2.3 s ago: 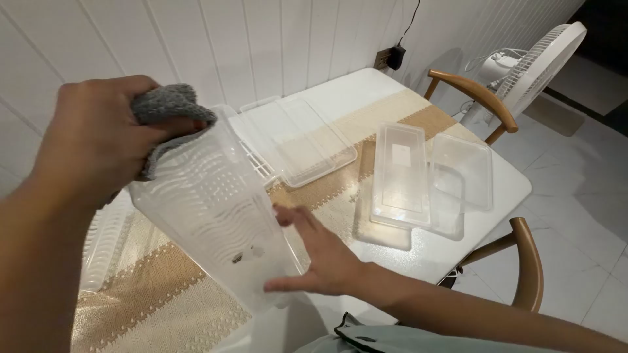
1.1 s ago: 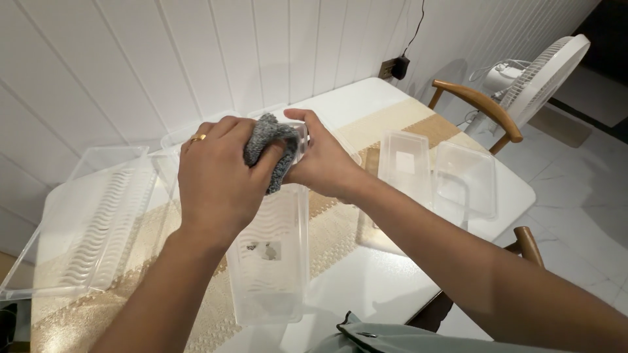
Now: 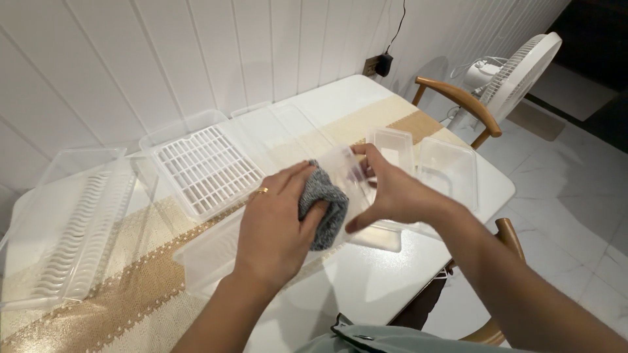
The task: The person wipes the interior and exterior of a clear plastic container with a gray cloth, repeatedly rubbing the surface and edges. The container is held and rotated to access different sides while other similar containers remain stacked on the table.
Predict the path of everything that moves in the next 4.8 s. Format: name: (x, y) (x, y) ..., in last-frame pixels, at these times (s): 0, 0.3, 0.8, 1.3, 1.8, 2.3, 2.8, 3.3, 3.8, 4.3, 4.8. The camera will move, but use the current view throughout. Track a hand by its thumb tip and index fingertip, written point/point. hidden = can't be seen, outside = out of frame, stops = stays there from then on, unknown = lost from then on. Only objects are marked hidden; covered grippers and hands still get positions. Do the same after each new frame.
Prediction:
gray cloth: (324, 206) (300, 231) (294, 248) (293, 261) (229, 273) (161, 269) (149, 266) (153, 297) (158, 288) (185, 293) (170, 294)
long clear container with wavy insert: (265, 230) (247, 251) (237, 263) (234, 272) (237, 257) (233, 257) (228, 261) (242, 269) (310, 162) (363, 149) (394, 161)
left hand: (324, 205)/(311, 167) (329, 247)/(326, 201) (327, 269)/(325, 229) (323, 285)/(325, 244) (269, 302)/(262, 238) (140, 254)/(161, 274) (121, 247)/(140, 246) (118, 282)/(144, 273) (131, 275)/(156, 278) (159, 274)/(176, 293) (155, 274)/(135, 280)
right hand: (348, 231)/(352, 153) (331, 264)/(338, 195) (326, 269)/(316, 194) (334, 263)/(313, 220) (308, 279)/(311, 221) (296, 286)/(306, 225) (318, 231)/(314, 248) (336, 238)/(327, 246) (363, 191)/(363, 192) (377, 161)/(384, 165) (392, 187)/(383, 197)

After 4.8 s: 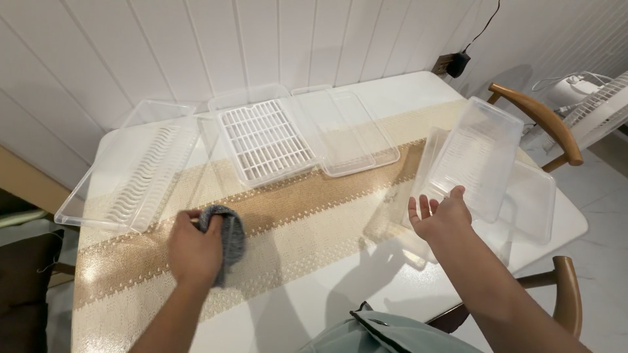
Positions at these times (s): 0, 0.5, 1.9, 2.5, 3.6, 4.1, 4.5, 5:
gray cloth: (226, 238) (163, 220) (248, 268) (182, 207) (176, 254) (178, 278) (191, 258) (201, 251)
long clear container with wavy insert: (476, 159) (488, 154) stops
long clear container with wavy insert: (135, 167) (138, 162) (296, 216) stops
long clear plastic lid: (332, 128) (332, 128) (350, 125) (322, 110) (291, 229) (279, 224) (293, 217) (296, 212)
left hand: (218, 217)/(199, 218) (163, 201)/(144, 203) (264, 270)/(265, 235) (147, 167)/(195, 157) (212, 209)/(202, 240) (210, 252)/(209, 261) (208, 216)/(200, 225) (218, 210)/(208, 217)
right hand: (459, 188)/(444, 197) (394, 181)/(387, 194) (395, 132)/(392, 134) (407, 143)/(407, 133) (378, 244)/(373, 244) (353, 226)/(369, 224) (378, 209)/(382, 203) (377, 202)/(383, 197)

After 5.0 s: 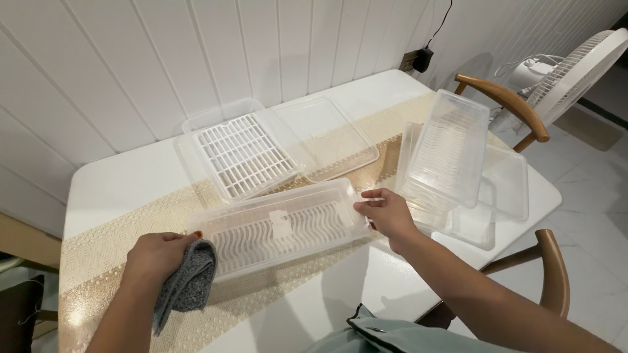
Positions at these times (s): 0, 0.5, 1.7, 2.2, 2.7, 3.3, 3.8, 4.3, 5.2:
gray cloth: (186, 281) (173, 293) (164, 279) (161, 285) (170, 312) (164, 319) (195, 209) (313, 235) (256, 259)
long clear container with wavy insert: (274, 231) (273, 253) (275, 252) (274, 254) (275, 250) (272, 252) (264, 245) stops
long clear plastic lid: (279, 227) (275, 247) (277, 247) (277, 248) (277, 246) (273, 248) (266, 241) stops
left hand: (199, 237)/(190, 246) (181, 257)/(180, 267) (185, 233)/(188, 243) (178, 236)/(163, 258) (195, 291)/(173, 303) (190, 304)/(177, 300) (197, 161)/(177, 167) (324, 239)/(315, 209) (296, 241)/(281, 211)
right hand: (356, 206)/(362, 200) (360, 231)/(361, 230) (348, 191)/(353, 211) (352, 192)/(355, 213) (363, 252)/(371, 245) (360, 252)/(376, 244) (341, 266)/(362, 195) (337, 273)/(349, 186) (334, 275)/(344, 188)

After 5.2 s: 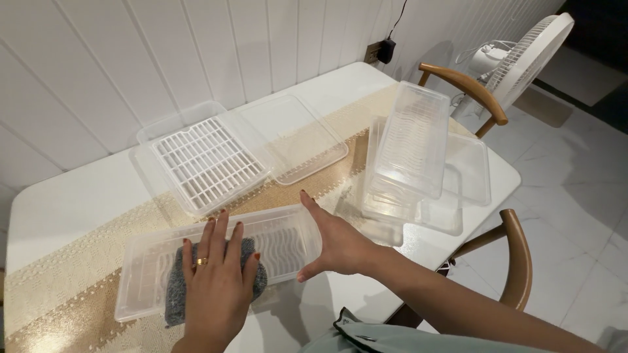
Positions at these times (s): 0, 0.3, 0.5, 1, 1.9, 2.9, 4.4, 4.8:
gray cloth: (214, 277) (226, 274) (226, 273) (244, 249) (257, 217) (261, 215) (239, 242) (239, 242)
left hand: (257, 254)/(239, 223) (213, 256)/(210, 229) (214, 256)/(206, 239) (216, 223)/(208, 221) (244, 217)/(213, 225) (257, 227)/(227, 169) (184, 254)/(183, 240) (227, 250)/(213, 253)
right hand: (299, 284)/(306, 192) (298, 275)/(291, 198) (274, 248)/(277, 215) (250, 234)/(259, 226) (276, 198)/(275, 190) (281, 210)/(268, 171) (276, 228)/(283, 226) (259, 225)/(270, 226)

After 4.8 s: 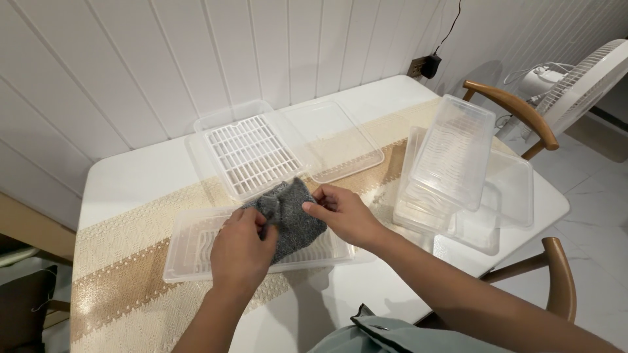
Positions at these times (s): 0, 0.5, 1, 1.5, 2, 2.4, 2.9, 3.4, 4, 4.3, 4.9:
gray cloth: (285, 220) (265, 228) (275, 237) (273, 253) (249, 236) (253, 231) (270, 238) (260, 239) (277, 227) (280, 246) (280, 240)
left hand: (274, 225)/(262, 226) (230, 230)/(213, 220) (248, 219)/(247, 218) (243, 257)/(245, 245) (210, 221)/(212, 214) (224, 210)/(233, 209) (255, 217)/(261, 196) (310, 264)/(283, 213) (245, 199)/(241, 194) (221, 192)/(227, 228) (306, 238)/(292, 206)
right hand: (305, 207)/(312, 210) (295, 209)/(306, 195) (276, 232)/(257, 189) (270, 217)/(259, 231) (292, 177)/(278, 207) (276, 214)/(293, 200) (293, 216)/(304, 198) (318, 219)/(320, 198) (295, 204)/(297, 191) (321, 187)/(330, 208) (338, 210)/(348, 187)

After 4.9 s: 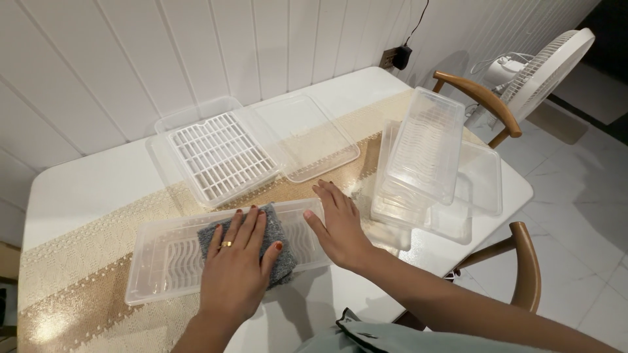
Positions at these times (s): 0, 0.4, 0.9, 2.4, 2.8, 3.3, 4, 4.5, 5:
gray cloth: (247, 249) (183, 251) (270, 229) (169, 241) (147, 249) (252, 229) (223, 232) (146, 247) (233, 237)
left hand: (275, 245)/(259, 211) (214, 241)/(185, 210) (309, 229)/(280, 192) (201, 225)/(182, 201) (178, 227)/(148, 209) (285, 219)/(264, 193) (258, 221)/(238, 193) (181, 225)/(152, 207) (268, 222)/(245, 196)
right hand: (308, 213)/(318, 187) (291, 260)/(317, 193) (311, 278)/(314, 191) (305, 282)/(305, 194) (306, 281)/(306, 193) (306, 279)/(312, 183) (305, 278)/(306, 190) (305, 280)/(306, 192) (304, 279)/(312, 184)

